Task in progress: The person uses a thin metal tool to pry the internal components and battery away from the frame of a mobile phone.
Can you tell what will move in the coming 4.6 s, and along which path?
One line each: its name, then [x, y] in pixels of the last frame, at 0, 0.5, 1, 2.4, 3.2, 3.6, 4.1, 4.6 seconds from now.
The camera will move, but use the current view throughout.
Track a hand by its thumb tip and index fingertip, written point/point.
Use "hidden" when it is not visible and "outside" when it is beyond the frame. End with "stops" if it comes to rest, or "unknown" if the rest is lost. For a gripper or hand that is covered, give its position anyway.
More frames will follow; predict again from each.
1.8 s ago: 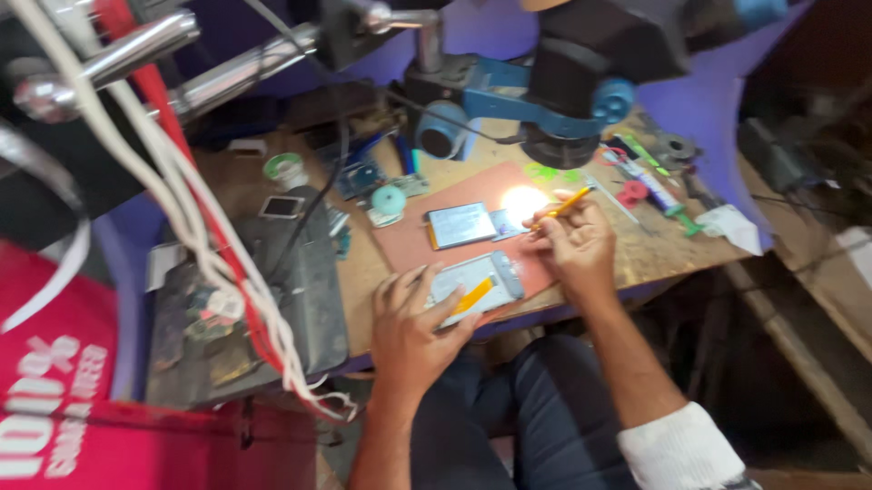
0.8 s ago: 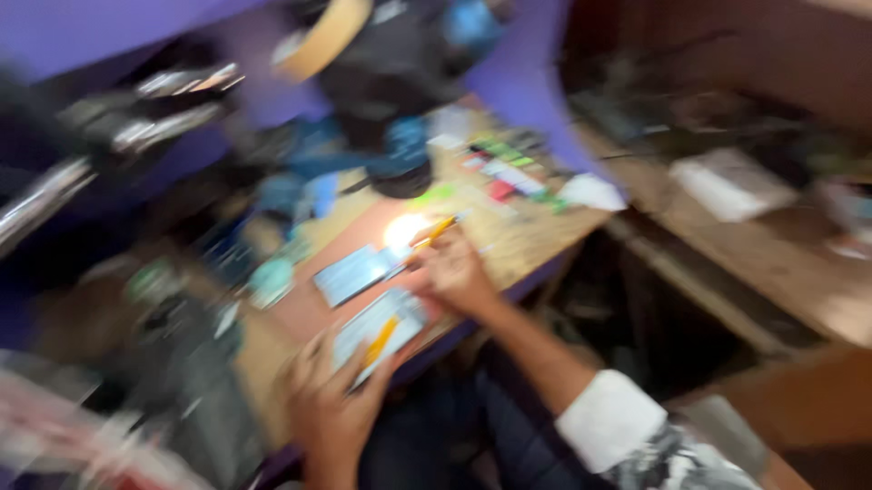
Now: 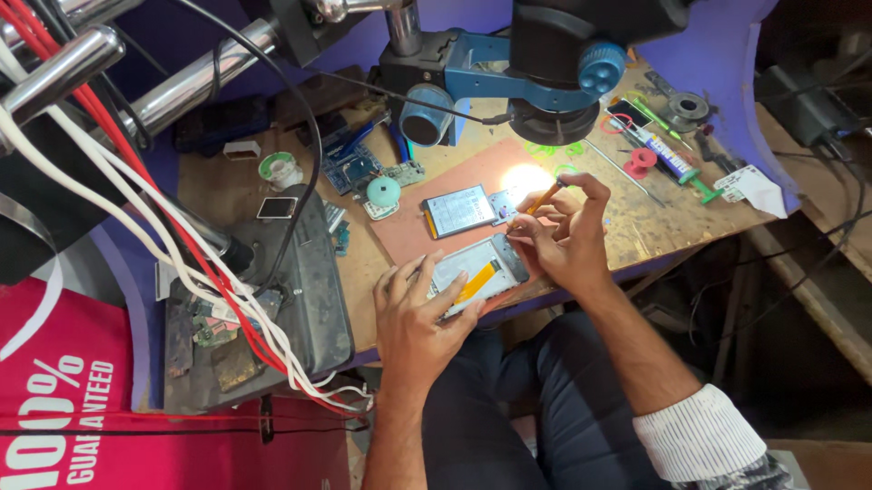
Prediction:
phone frame with orange flex cable: [474, 275] [479, 282] [489, 272] [484, 272] [474, 279] [475, 279] [488, 289] [457, 265]
yellow precision screwdriver: [537, 204] [530, 208] [551, 209] [541, 200] [535, 202] [537, 199] [603, 180] [569, 223]
left hand: [479, 305]/[462, 275] [485, 311]/[481, 286] [482, 290]/[486, 268] [492, 301]/[474, 274] [483, 305]/[466, 278] [485, 308]/[466, 278] [493, 328]/[476, 288] [435, 252]/[445, 247]
right hand: [523, 221]/[561, 177] [510, 243]/[511, 224] [523, 231]/[540, 184] [526, 223]/[554, 176] [524, 218]/[552, 173] [528, 218]/[557, 170] [574, 195]/[638, 152] [582, 238]/[567, 212]

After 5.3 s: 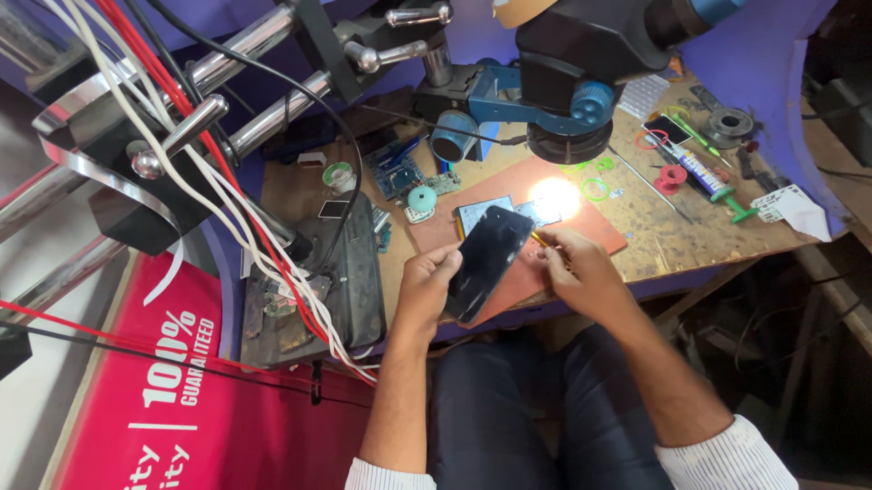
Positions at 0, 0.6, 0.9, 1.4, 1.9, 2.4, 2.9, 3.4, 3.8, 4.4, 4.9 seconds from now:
phone frame with orange flex cable: [482, 264] [472, 297] [487, 320] [512, 352] [501, 342] [483, 299] [476, 302] [474, 301] [476, 299] [478, 296] [480, 288]
yellow precision screwdriver: [542, 244] [584, 190] [585, 187] [587, 201] [587, 201] [577, 192] [480, 216] [448, 218] [437, 231] [544, 197] [538, 240]
phone battery: [481, 214] [481, 214] [481, 214] [481, 214] [481, 214] [481, 214] [481, 214] [485, 197] [489, 184] [490, 198] [490, 198]
left hand: [458, 252]/[471, 244] [416, 300]/[497, 298] [430, 324]/[536, 329] [457, 343]/[570, 357] [496, 340]/[494, 308] [473, 290]/[462, 271] [463, 294]/[459, 269] [463, 294]/[458, 269] [462, 293]/[458, 269] [485, 308]/[459, 278] [489, 320]/[459, 270]
right hand: [548, 251]/[536, 234] [596, 205]/[591, 193] [590, 219]/[587, 203] [566, 314]/[557, 283] [599, 238]/[604, 232] [592, 208]/[605, 201] [489, 240]/[474, 197] [466, 221]/[454, 212] [455, 227]/[456, 218] [561, 213]/[557, 205] [541, 260]/[577, 217]

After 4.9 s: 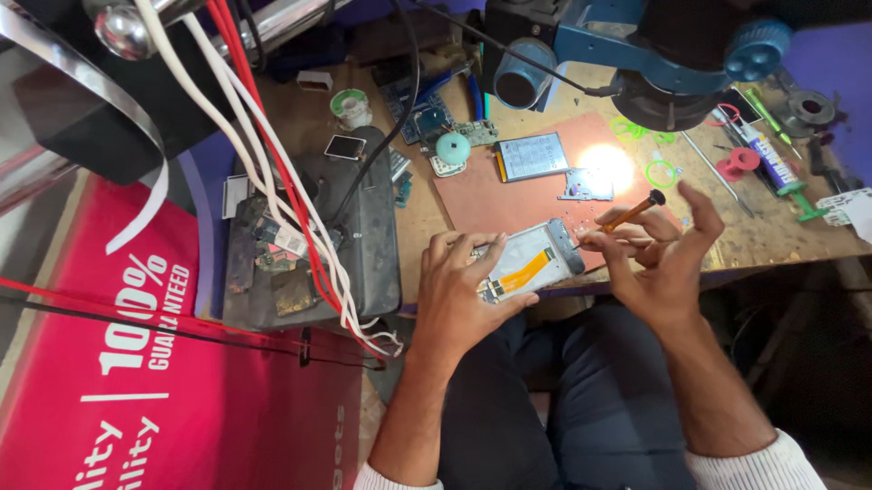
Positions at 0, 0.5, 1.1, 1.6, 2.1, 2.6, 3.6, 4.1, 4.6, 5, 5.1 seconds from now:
phone frame with orange flex cable: [525, 263] [526, 261] [523, 260] [525, 264] [516, 248] [530, 217] [519, 275] [562, 323] [537, 341] [562, 371] [566, 375]
yellow precision screwdriver: [627, 216] [607, 222] [594, 223] [634, 204] [677, 217] [691, 236] [684, 172] [703, 193] stops
left hand: [530, 300]/[503, 238] [532, 300]/[503, 237] [532, 299]/[503, 236] [531, 302]/[503, 239] [501, 264]/[473, 229] [528, 256]/[541, 220] [508, 287]/[500, 254] [538, 331]/[537, 297] [466, 338]/[545, 288] [502, 334]/[575, 317] [515, 333]/[574, 317]
right hand: [603, 238]/[668, 193] [587, 242]/[637, 201] [578, 242]/[615, 197] [615, 221]/[676, 168] [650, 234]/[721, 185] [673, 257]/[711, 206] [699, 187]/[690, 170] [608, 297]/[608, 244] [555, 380]/[582, 327] [577, 377]/[586, 353] [571, 376]/[570, 367]

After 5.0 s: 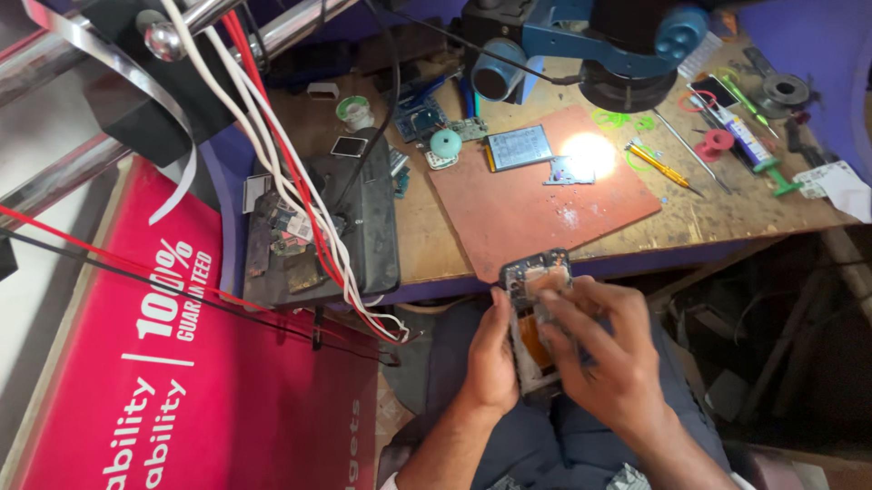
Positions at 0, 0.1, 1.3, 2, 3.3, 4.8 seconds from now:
phone frame with orange flex cable: [542, 324] [548, 331] [507, 322] [499, 332] [526, 372] [489, 322]
small black speaker module: hidden hidden [545, 388] [560, 382] [580, 332] hidden
left hand: [489, 293]/[553, 278] [501, 295]/[555, 281] [434, 290]/[506, 255] [404, 332]/[475, 269] [516, 425]/[519, 322] [418, 318]/[457, 258]
right hand: [554, 327]/[558, 301] [549, 326]/[544, 312] [559, 401]/[583, 362] [593, 384]/[599, 375] [581, 350]/[581, 333] [606, 200]/[602, 195]

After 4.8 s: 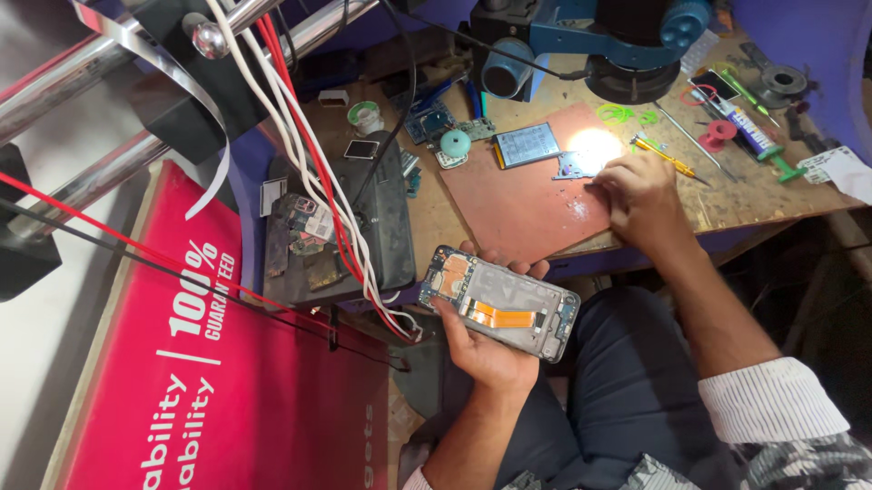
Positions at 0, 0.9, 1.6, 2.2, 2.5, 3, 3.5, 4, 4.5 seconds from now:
phone frame with orange flex cable: [499, 302] [462, 294] [464, 293] [459, 303] [455, 300] [455, 300] [451, 299] [444, 298] [445, 295]
small black speaker module: hidden [622, 157] [606, 165] [609, 172] [607, 170] [601, 183] [592, 189] [579, 167] [607, 128]
left hand: [431, 301]/[466, 244] [395, 294]/[429, 235] [396, 287]/[432, 232] [390, 296]/[430, 236] [383, 294]/[422, 232] [382, 294]/[420, 233] [377, 294]/[418, 231] stops
right hand: [606, 186]/[602, 182] [633, 171]/[638, 152] [600, 167]/[611, 159] [604, 173]/[601, 170] [590, 176]/[594, 168] [580, 188]/[581, 179] [578, 196]/[574, 190] [567, 168]/[565, 162] [611, 133]/[596, 117]

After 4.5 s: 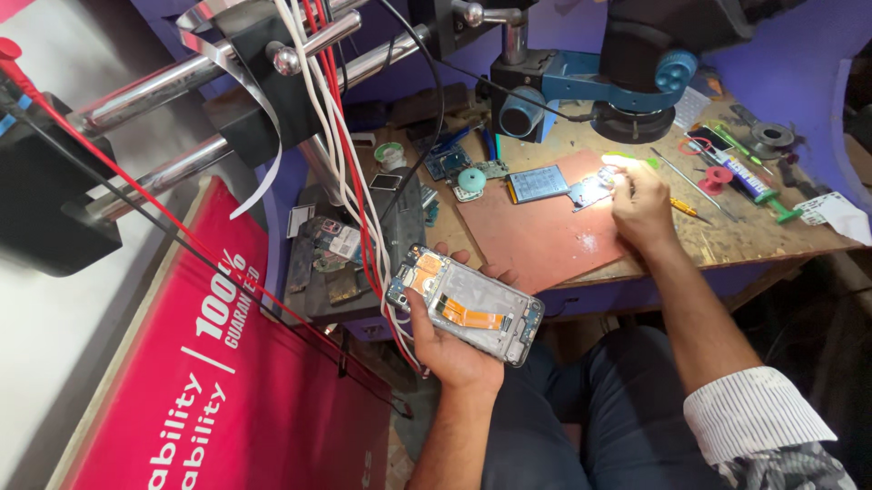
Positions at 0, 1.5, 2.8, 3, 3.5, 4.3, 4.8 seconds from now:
phone battery: [537, 184] [537, 184] [537, 184] [537, 184] [537, 184] [538, 186] [527, 224]
blue motherboard cover plate: [590, 192] [599, 202] hidden hidden hidden hidden [616, 219]
small black speaker module: [616, 171] hidden [570, 210] [574, 212] [582, 187] stops
right hand: [619, 175]/[606, 162] [608, 195]/[595, 181] [570, 221]/[575, 215] [578, 221]/[585, 212] [597, 165]/[603, 165] [558, 205]/[550, 168] [555, 237]/[532, 213]

